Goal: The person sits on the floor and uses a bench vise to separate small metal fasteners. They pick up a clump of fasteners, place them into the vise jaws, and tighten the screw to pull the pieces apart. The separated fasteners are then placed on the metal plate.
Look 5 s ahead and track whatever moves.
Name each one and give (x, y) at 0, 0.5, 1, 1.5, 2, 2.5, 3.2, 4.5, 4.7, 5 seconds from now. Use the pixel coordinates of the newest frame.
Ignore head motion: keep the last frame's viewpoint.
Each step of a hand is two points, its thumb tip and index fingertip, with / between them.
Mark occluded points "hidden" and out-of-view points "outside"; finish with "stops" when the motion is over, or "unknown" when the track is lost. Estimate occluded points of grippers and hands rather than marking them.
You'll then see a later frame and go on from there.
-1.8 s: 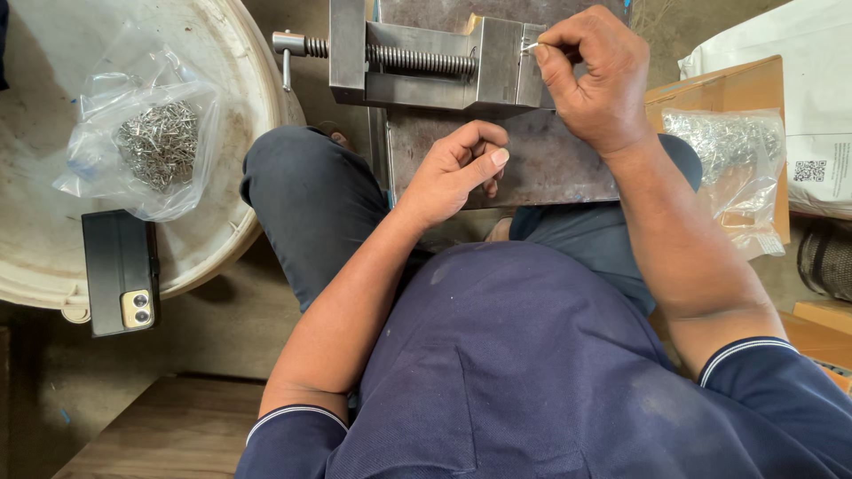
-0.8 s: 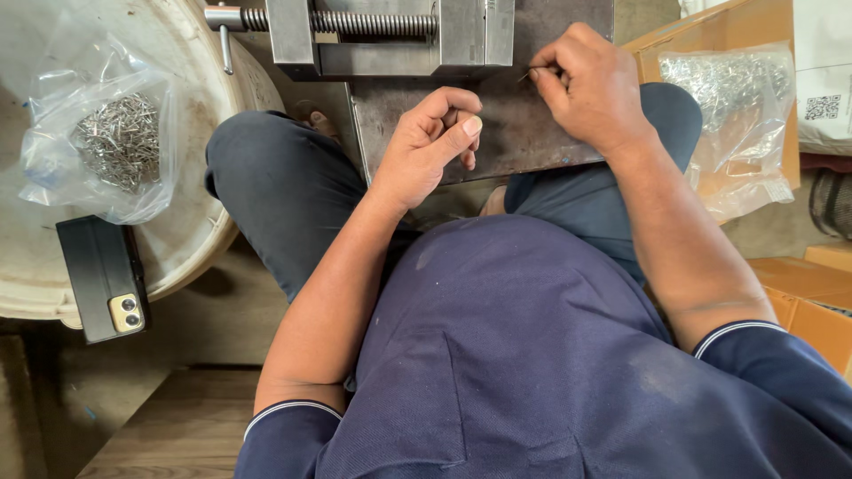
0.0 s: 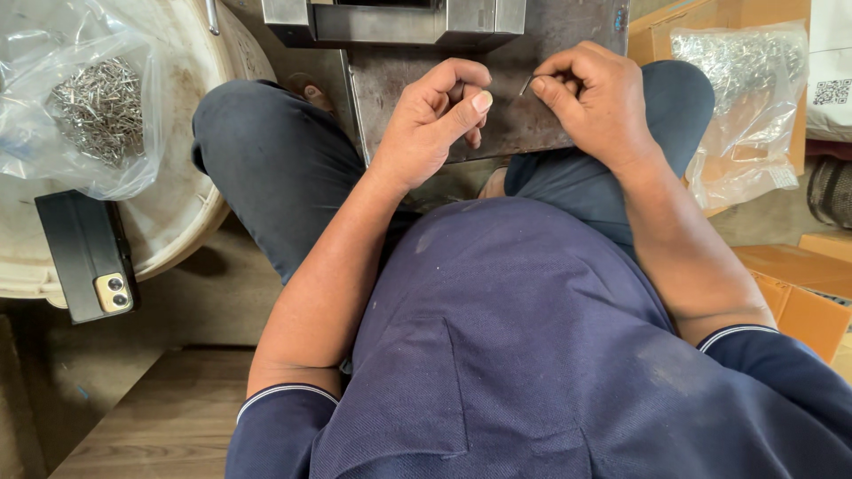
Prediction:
small metal pin: (526, 85) (521, 88) (506, 90) (508, 95) (507, 107) outside outside hidden hidden hidden
left hand: (485, 102)/(490, 86) (487, 103)/(492, 87) (483, 100)/(489, 86) (488, 101)/(494, 84) (497, 111)/(494, 129) (494, 112)/(500, 100) (502, 117)/(508, 107) (447, 118)/(451, 101) (444, 129)/(448, 113) (468, 107)/(475, 95)
right hand: (537, 82)/(545, 76) (522, 96)/(530, 85) (530, 93)/(527, 84) (515, 106)/(522, 101) (511, 111)/(515, 97) outside outside (742, 52)/(740, 41) (832, 170)/(817, 174) (714, 187)/(720, 181)

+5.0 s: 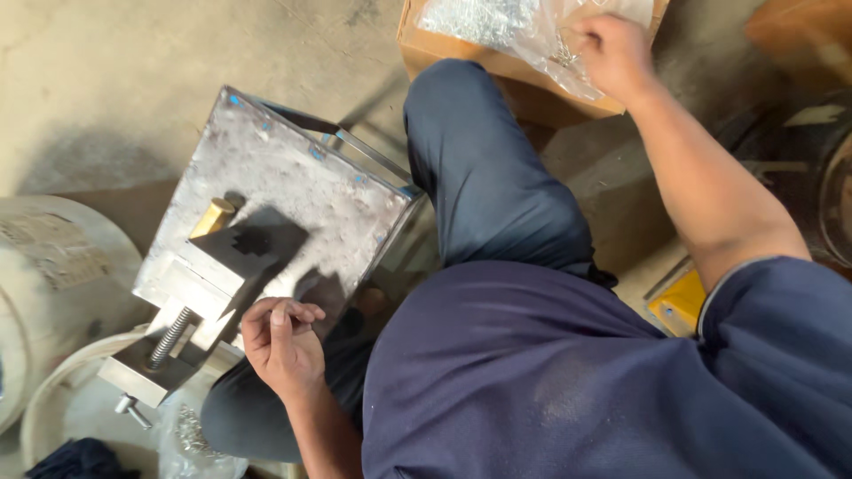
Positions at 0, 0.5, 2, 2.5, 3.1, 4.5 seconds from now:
handful of metal pins: hidden (583, 39) hidden hidden hidden (515, 11)
left hand: (279, 313)/(276, 302) (284, 307)/(285, 293) (292, 217)/(291, 194) (278, 212)/(283, 200) (260, 221)/(261, 209) (235, 305)/(228, 298)
right hand: (583, 39)/(582, 29) (550, 58)/(557, 50) (440, 99)/(450, 97) unknown

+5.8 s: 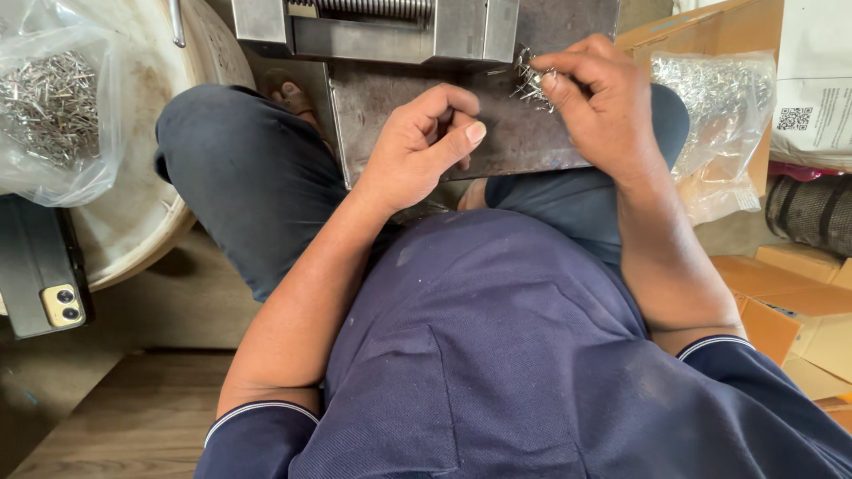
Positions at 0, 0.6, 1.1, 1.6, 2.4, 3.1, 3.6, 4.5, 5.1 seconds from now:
handful of metal pins: (531, 82) (551, 82) stops
small metal pin: hidden (517, 84) (493, 103) (492, 102) outside hidden hidden hidden hidden
small metal pin: hidden hidden hidden hidden hidden (480, 89) (479, 100) outside hidden
left hand: (479, 130)/(478, 118) (480, 125)/(484, 109) (477, 117)/(492, 105) (474, 108)/(480, 122) (480, 116)/(487, 120) (467, 102)/(483, 99) (475, 113)/(493, 102) (481, 113)/(489, 99) (476, 109)/(483, 92)
right hand: (546, 82)/(541, 63) (528, 89)/(528, 78) (500, 103)/(489, 92) (498, 116)/(481, 86) outside (487, 116)/(491, 86) (487, 108)/(485, 99) outside (565, 26)/(567, 26)

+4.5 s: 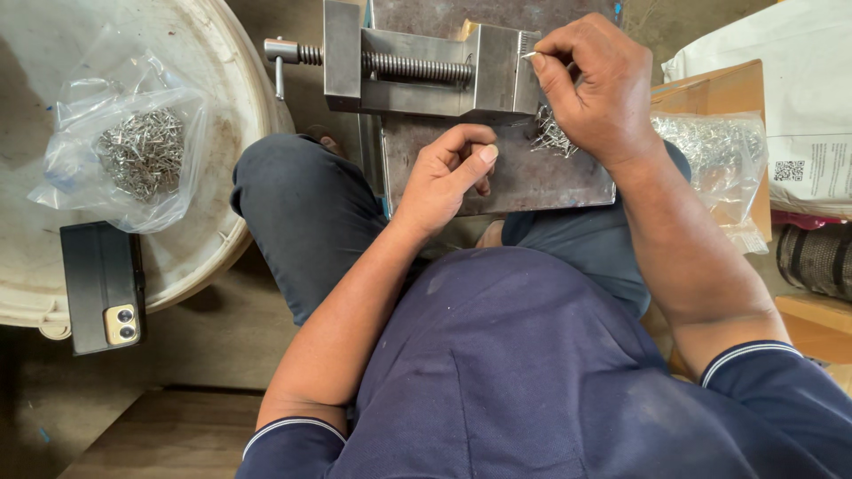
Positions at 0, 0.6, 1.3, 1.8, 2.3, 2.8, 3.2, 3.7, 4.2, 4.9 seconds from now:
small metal pin: hidden hidden (504, 158) (500, 154) (500, 161) (527, 52) (523, 52) hidden hidden hidden
small metal pin: hidden hidden hidden hidden hidden hidden hidden hidden (525, 144) (502, 149)
left hand: (490, 154)/(496, 142) (486, 150)/(491, 137) (489, 157)/(497, 147) (497, 165)/(503, 174) (491, 165)/(490, 180) (492, 163)/(495, 152) (496, 165)/(498, 154) (489, 161)/(492, 150) (485, 158)/(485, 146) (490, 158)/(500, 162)
right hand: (543, 56)/(548, 57) (561, 85)/(563, 84) (514, 156)/(512, 156) (516, 150)/(511, 150) (506, 167)/(509, 158) (541, 53)/(546, 54) (538, 54)/(540, 52) (561, 77)/(561, 64) (531, 152)/(536, 144) (521, 146)/(515, 151)

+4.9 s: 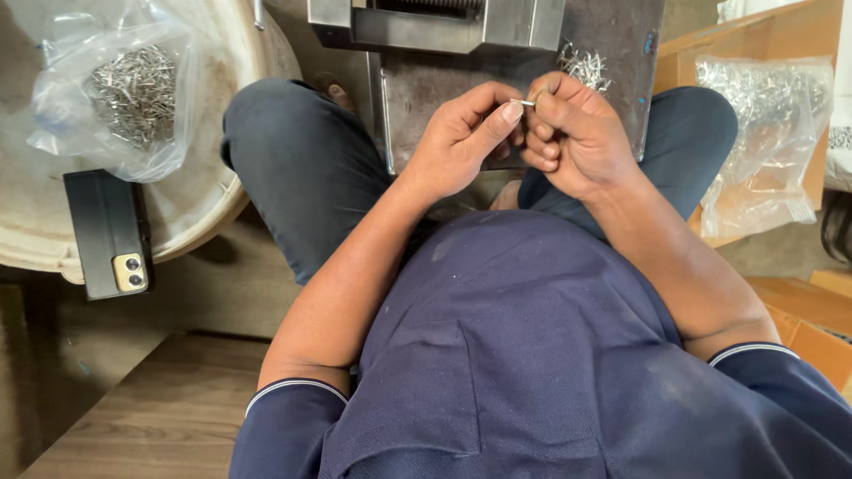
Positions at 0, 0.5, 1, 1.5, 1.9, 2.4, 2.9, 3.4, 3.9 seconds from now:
small metal pin: (526, 102) (558, 59) outside hidden hidden hidden hidden hidden hidden
small metal pin: hidden hidden hidden hidden (597, 117) (595, 96) (542, 104) (534, 118) (536, 102)
left hand: (511, 112)/(523, 117) (509, 105)/(519, 109) (519, 119)/(520, 111) (514, 120)/(517, 110) (513, 125)/(517, 114) (534, 106)/(540, 94) (530, 112)/(539, 119) (534, 127)/(533, 113) (532, 116)/(537, 129)
right hand: (549, 98)/(542, 105) (567, 62)/(573, 60) outside (643, 56)/(647, 53) (604, 130)/(612, 125) (608, 113)/(612, 104) (552, 103)/(545, 100) (532, 83)/(531, 82) (545, 102)/(548, 96)

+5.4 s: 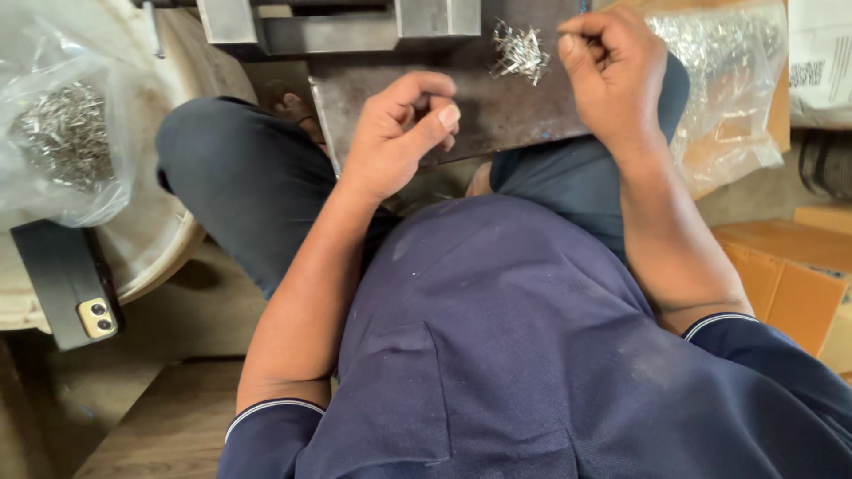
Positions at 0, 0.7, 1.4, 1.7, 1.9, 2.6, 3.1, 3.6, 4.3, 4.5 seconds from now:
small metal pin: hidden hidden hidden (514, 90) (511, 91) (465, 114) outside outside hidden hidden
left hand: (449, 116)/(454, 95) (449, 116)/(452, 98) (451, 116)/(455, 99) (449, 115)/(454, 99) (451, 117)/(454, 98) (458, 127)/(468, 138) (464, 130)/(470, 111) (468, 132)/(470, 114) (461, 128)/(464, 107) (458, 127)/(461, 109)
right hand: (562, 37)/(568, 30) (504, 104)/(516, 101) (561, 80)/(565, 72) (527, 93)/(533, 91) (515, 87)/(525, 94) (477, 112)/(482, 97) outside outside (560, 20)/(559, 12) (567, 70)/(569, 65)

